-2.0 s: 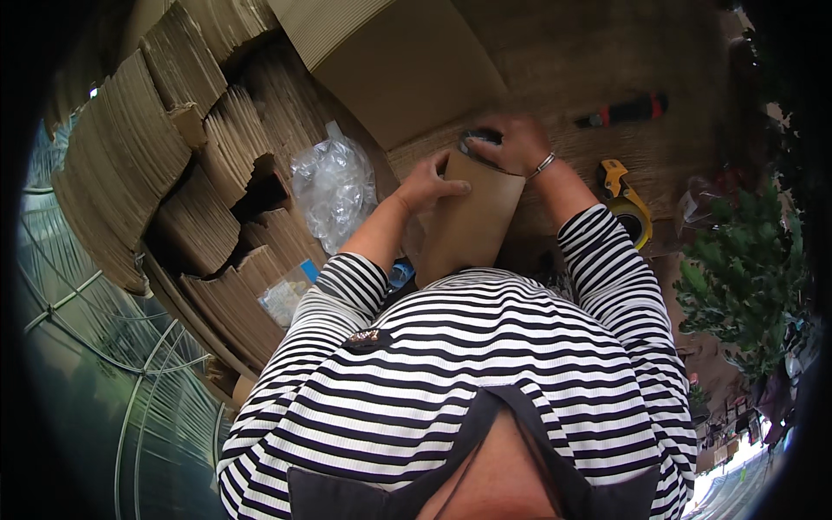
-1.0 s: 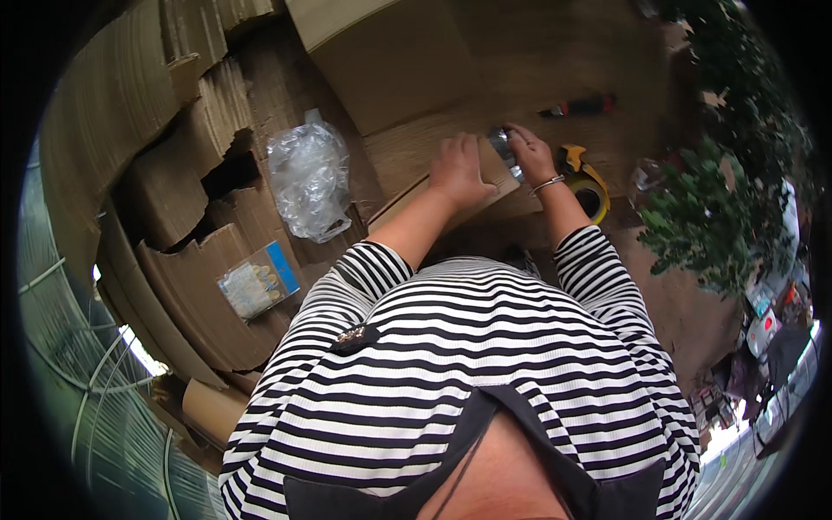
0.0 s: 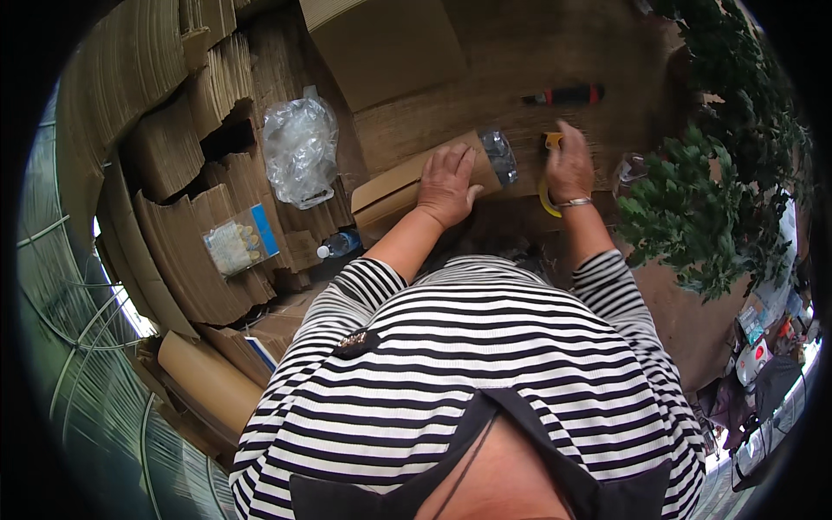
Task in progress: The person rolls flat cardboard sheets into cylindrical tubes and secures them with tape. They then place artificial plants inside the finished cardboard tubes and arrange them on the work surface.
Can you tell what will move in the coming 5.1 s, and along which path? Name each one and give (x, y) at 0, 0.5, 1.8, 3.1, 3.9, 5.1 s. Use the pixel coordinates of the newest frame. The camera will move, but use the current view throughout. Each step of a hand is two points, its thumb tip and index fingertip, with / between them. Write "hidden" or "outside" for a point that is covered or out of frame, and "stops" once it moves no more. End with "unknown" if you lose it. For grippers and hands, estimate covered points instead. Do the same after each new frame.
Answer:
rolled cardboard tube with plant inside: (432, 181) (430, 183) (435, 180) (436, 179) (404, 132) (412, 186)
yellow tape dispenser: (556, 179) (556, 185) (491, 161) (520, 276) (478, 137) (495, 177)
left hand: (478, 191)/(473, 150) (478, 183)/(475, 149) (487, 175)/(492, 151) (484, 194)/(482, 128) (460, 141)/(456, 74) (445, 162)/(438, 108)
right hand: (550, 148)/(555, 125) (564, 189)/(570, 166) (485, 146)/(495, 117) (522, 306)/(537, 265) (483, 172)/(489, 129) (504, 209)/(501, 171)

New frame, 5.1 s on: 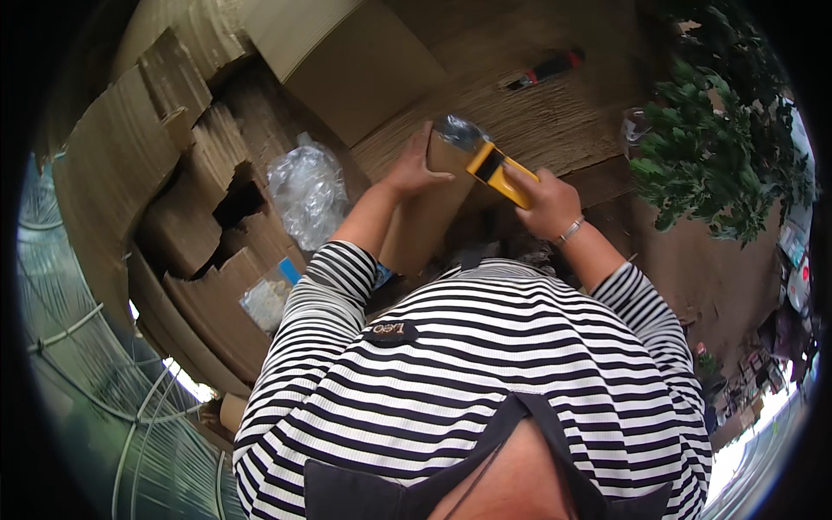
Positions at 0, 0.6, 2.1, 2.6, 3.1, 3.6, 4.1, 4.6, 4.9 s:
rolled cardboard tube with plant inside: (426, 205) (409, 189) (367, 167) (430, 197) (438, 206) (435, 200) (435, 188) (383, 159) (390, 157)
yellow tape dispenser: (501, 177) (527, 186) (432, 127) (520, 212) (520, 212) (523, 206) (541, 216) (447, 141) (508, 190)
left hand: (452, 174)/(428, 122) (436, 162)/(398, 110) (387, 128)/(362, 85) (481, 196)/(445, 138) (487, 203)/(453, 149) (486, 194)/(451, 134) (470, 179)/(445, 122) (434, 138)/(405, 91) (437, 140)/(401, 87)
right hand: (521, 205)/(507, 168) (542, 214)/(529, 182) (464, 148)/(442, 114) (498, 143)/(506, 119) (481, 121)/(487, 124) (535, 233)/(537, 184) (550, 242)/(542, 201) (469, 170)/(458, 123) (524, 218)/(514, 173)

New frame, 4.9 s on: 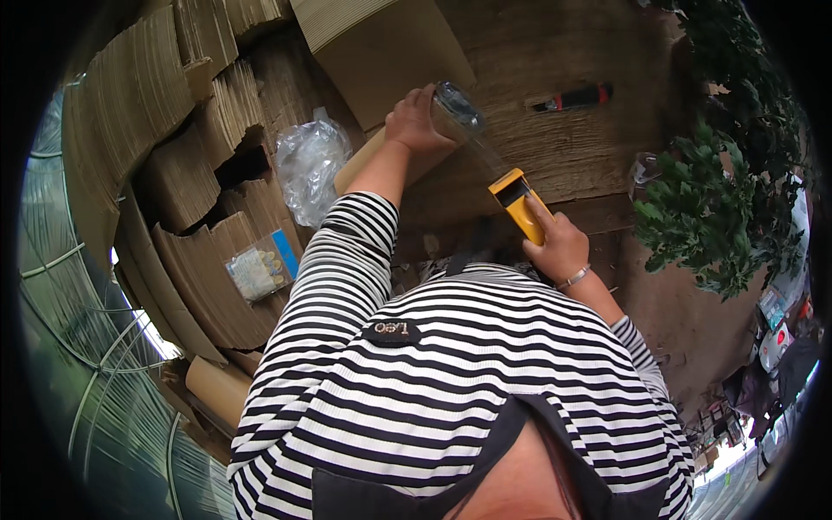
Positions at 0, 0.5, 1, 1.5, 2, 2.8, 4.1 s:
rolled cardboard tube with plant inside: (406, 148) (408, 159) (400, 167) (396, 149) (369, 130) (386, 133) (430, 190)
yellow tape dispenser: (520, 205) (495, 147) (443, 135) (468, 153) (435, 127) (497, 197) (536, 243)
left hand: (455, 142)/(431, 83) (443, 127)/(440, 91) (447, 152)/(422, 96) (414, 125)/(401, 86) (416, 116)/(390, 63) (404, 113)/(395, 76) (462, 225)/(472, 173)
right hand: (524, 234)/(523, 189) (508, 186)/(504, 146) (466, 176)/(462, 130) (489, 186)/(481, 148) (466, 169)/(458, 123) (512, 212)/(519, 175) (552, 230)/(545, 208)

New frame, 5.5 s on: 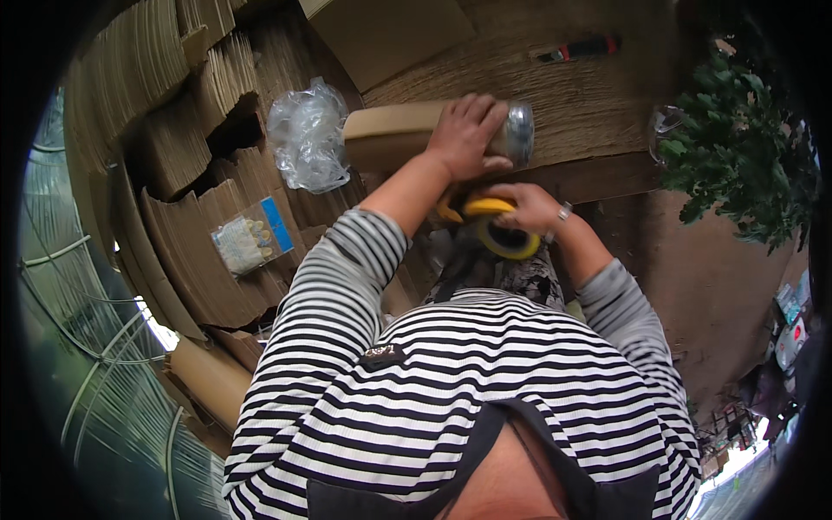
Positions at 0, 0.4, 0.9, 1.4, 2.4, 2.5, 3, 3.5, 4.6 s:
rolled cardboard tube with plant inside: (435, 135) (440, 192) (442, 196) (445, 168) (443, 163) (441, 159) (446, 156) (472, 135) (505, 190)
yellow tape dispenser: (491, 221) (549, 163) (578, 183) (572, 176) (512, 253) (541, 260) (575, 250) (615, 196) (591, 111)
left hand: (502, 161)/(502, 103) (485, 223)/(463, 163) (486, 229)/(471, 171) (509, 199)/(515, 131) (519, 170)/(529, 108) (503, 172)/(499, 107) (354, 190)/(360, 165) (439, 92)/(440, 78) (469, 203)/(488, 160)
right hand: (502, 222)/(487, 191) (566, 176)/(540, 133) (594, 186)/(569, 164) (579, 179)/(571, 149) (516, 260)/(505, 234) (547, 269)/(543, 240) (577, 272)/(584, 237) (619, 205)/(634, 164) (601, 139)/(616, 71)

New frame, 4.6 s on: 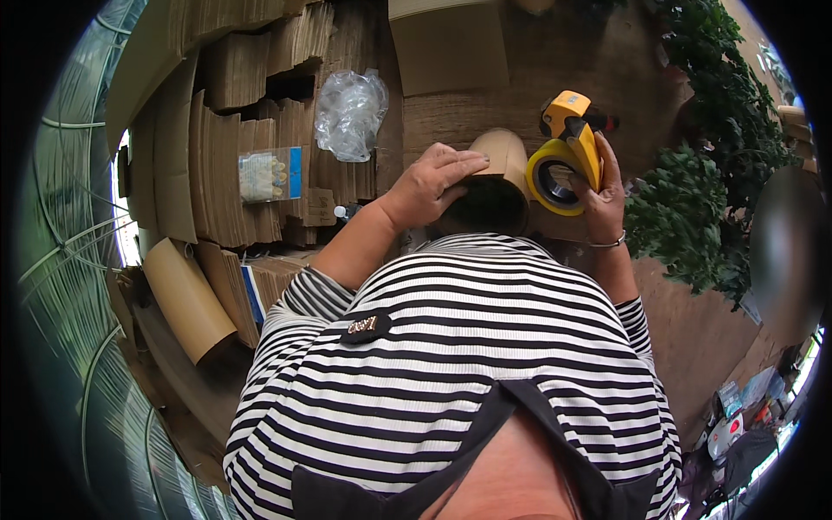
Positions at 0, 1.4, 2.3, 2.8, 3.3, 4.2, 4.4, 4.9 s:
rolled cardboard tube with plant inside: (491, 188) (473, 201) (458, 195) (427, 185) (411, 183) (403, 175) (379, 177) (378, 123)
yellow tape dispenser: (567, 156) (526, 205) (486, 183) (469, 175) (455, 201) (487, 207) (515, 186) (511, 148)
left hand: (464, 192)/(487, 164) (428, 202)/(426, 210) (408, 216)/(415, 195) (394, 232)/(392, 192) (378, 216)/(383, 201) (368, 215)/(366, 180) (354, 198)/(349, 172) (347, 127)/(343, 122)
right hand: (567, 176)/(593, 134) (549, 227)/(543, 184) (516, 198)/(494, 159) (486, 179)/(462, 152) (476, 207)/(463, 175) (496, 194)/(482, 184) (528, 180)/(521, 158) (515, 154)/(532, 127)

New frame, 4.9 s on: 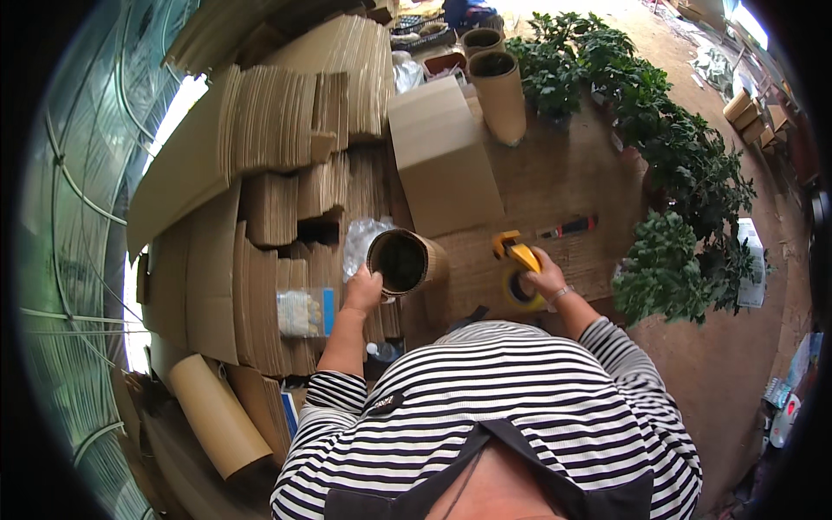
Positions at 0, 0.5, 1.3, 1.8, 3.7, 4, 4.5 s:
rolled cardboard tube with plant inside: (408, 263) (478, 179) (511, 125) stops
yellow tape dispenser: (520, 269) (549, 299) (554, 300) (555, 297) stops
flat corrugated cardboard sheet: (442, 153) (442, 153) (442, 153) (442, 153) (462, 212) (464, 221) (459, 227)
left hand: (382, 267)/(376, 263) (436, 156)/(433, 150) (477, 94)/(468, 95) (464, 102)/(458, 103) (430, 275)/(430, 270) (430, 288)/(418, 280) (427, 297)/(412, 288)
right hand: (523, 274)/(533, 247) (549, 305)/(556, 285) (553, 310)/(558, 290) (559, 311)/(565, 288) (561, 356)/(572, 334) (566, 350)/(577, 332) (561, 331)/(565, 313)

